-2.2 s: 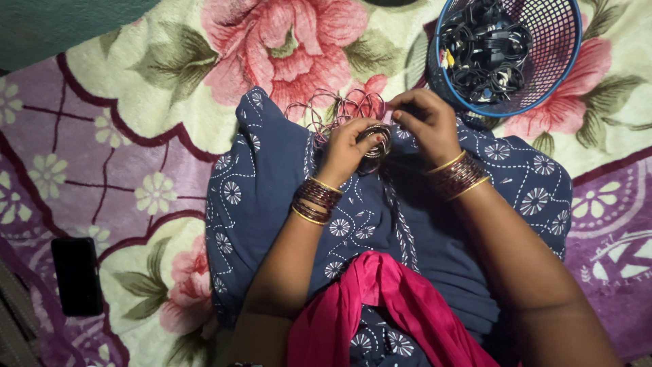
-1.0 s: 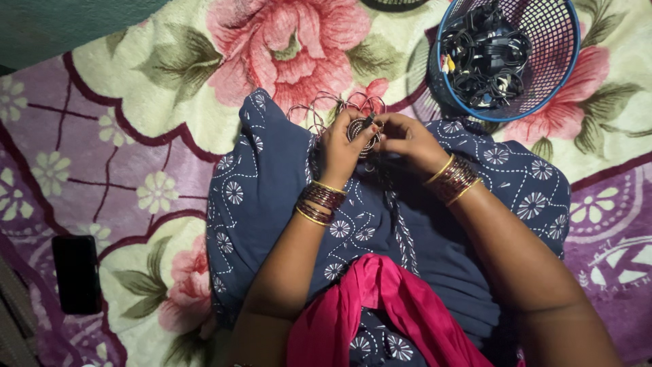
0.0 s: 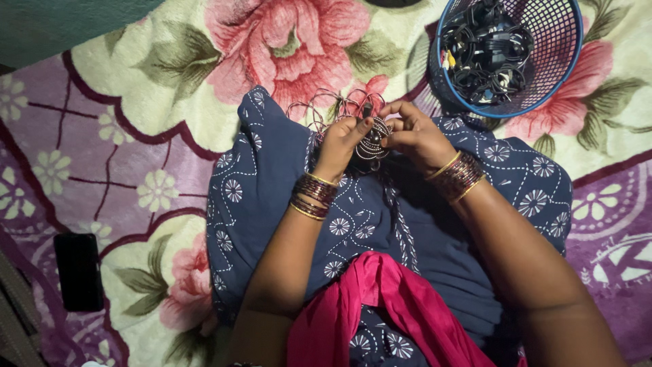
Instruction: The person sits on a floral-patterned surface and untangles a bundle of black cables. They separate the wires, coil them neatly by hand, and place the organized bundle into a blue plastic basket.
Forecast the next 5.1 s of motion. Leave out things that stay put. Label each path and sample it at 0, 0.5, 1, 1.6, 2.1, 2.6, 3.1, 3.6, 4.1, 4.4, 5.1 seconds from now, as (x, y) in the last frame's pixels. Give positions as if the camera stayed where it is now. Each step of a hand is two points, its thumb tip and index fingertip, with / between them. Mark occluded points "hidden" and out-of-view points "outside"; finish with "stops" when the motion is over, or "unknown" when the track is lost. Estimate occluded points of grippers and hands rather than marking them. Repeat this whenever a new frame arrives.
coiled black-and-white braided cable: (372, 140) (365, 133) (372, 126) (370, 127) (372, 133) (374, 132) (440, 81) (577, 4) (546, 13) (526, 30) (529, 28)
thin pink cable: (338, 109) (338, 109) (338, 109) (338, 109) (338, 109) (338, 109) (352, 118) (358, 118) stops
left hand: (368, 121)/(371, 136) (359, 114)/(371, 119) (359, 114)/(368, 120) (361, 116)/(369, 118) (360, 116)/(367, 128) (359, 114)/(363, 124) (366, 117)/(372, 121) stops
right hand: (388, 142)/(382, 116) (378, 135)/(376, 116) (387, 126)/(386, 108) (383, 124)/(382, 112) (386, 124)/(384, 114) (385, 126)/(387, 115) (447, 87)/(459, 74) (590, 6)/outside (550, 25)/(560, 12) (529, 43)/(534, 32) (550, 37)/(554, 22)

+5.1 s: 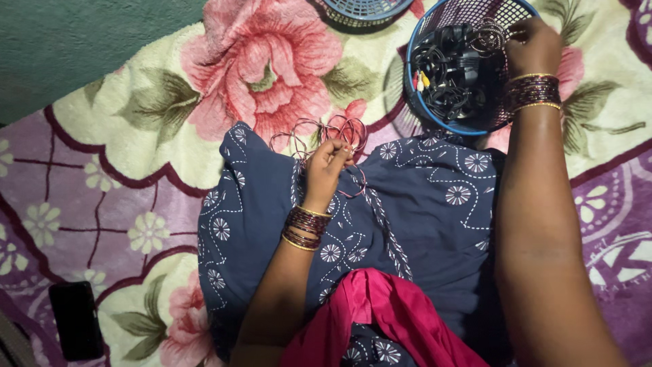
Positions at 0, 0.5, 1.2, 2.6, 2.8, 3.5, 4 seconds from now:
coiled black-and-white braided cable: (489, 39) (487, 47) (500, 25) (455, 60) stops
thin pink cable: (330, 140) (328, 140) (329, 143) (320, 149) (322, 142) (314, 71) (306, 69)
left hand: (346, 149)/(349, 148) (346, 149)/(348, 148) (347, 150)/(350, 150) (306, 140)/(292, 131) (305, 108)/(300, 105) (248, 77)/(219, 59) (212, 87)/(191, 72)
right hand: (512, 44)/(514, 30) (483, 62)/(505, 62) (501, 35)/(519, 19) (350, 131)/(342, 119) (355, 113)/(354, 104) (455, 27)/(467, 31) (506, 6)/(509, 14)

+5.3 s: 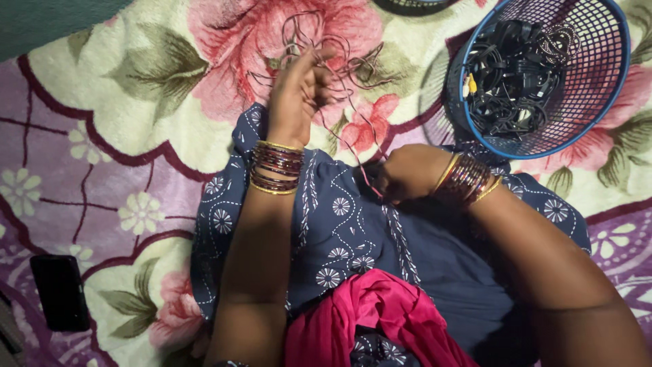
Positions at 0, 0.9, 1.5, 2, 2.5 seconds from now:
thin pink cable: (331, 76) (336, 77) (319, 72) (345, 96) (311, 105)
left hand: (307, 53)/(329, 53) (328, 62)/(327, 41) (307, 76)/(285, 105) (339, 68)/(378, 92) (246, 44)/(230, 10)
right hand: (394, 202)/(392, 197) (458, 91)/(443, 102) (594, 127)/(551, 115) (376, 195)/(363, 186) (377, 200)/(378, 197)

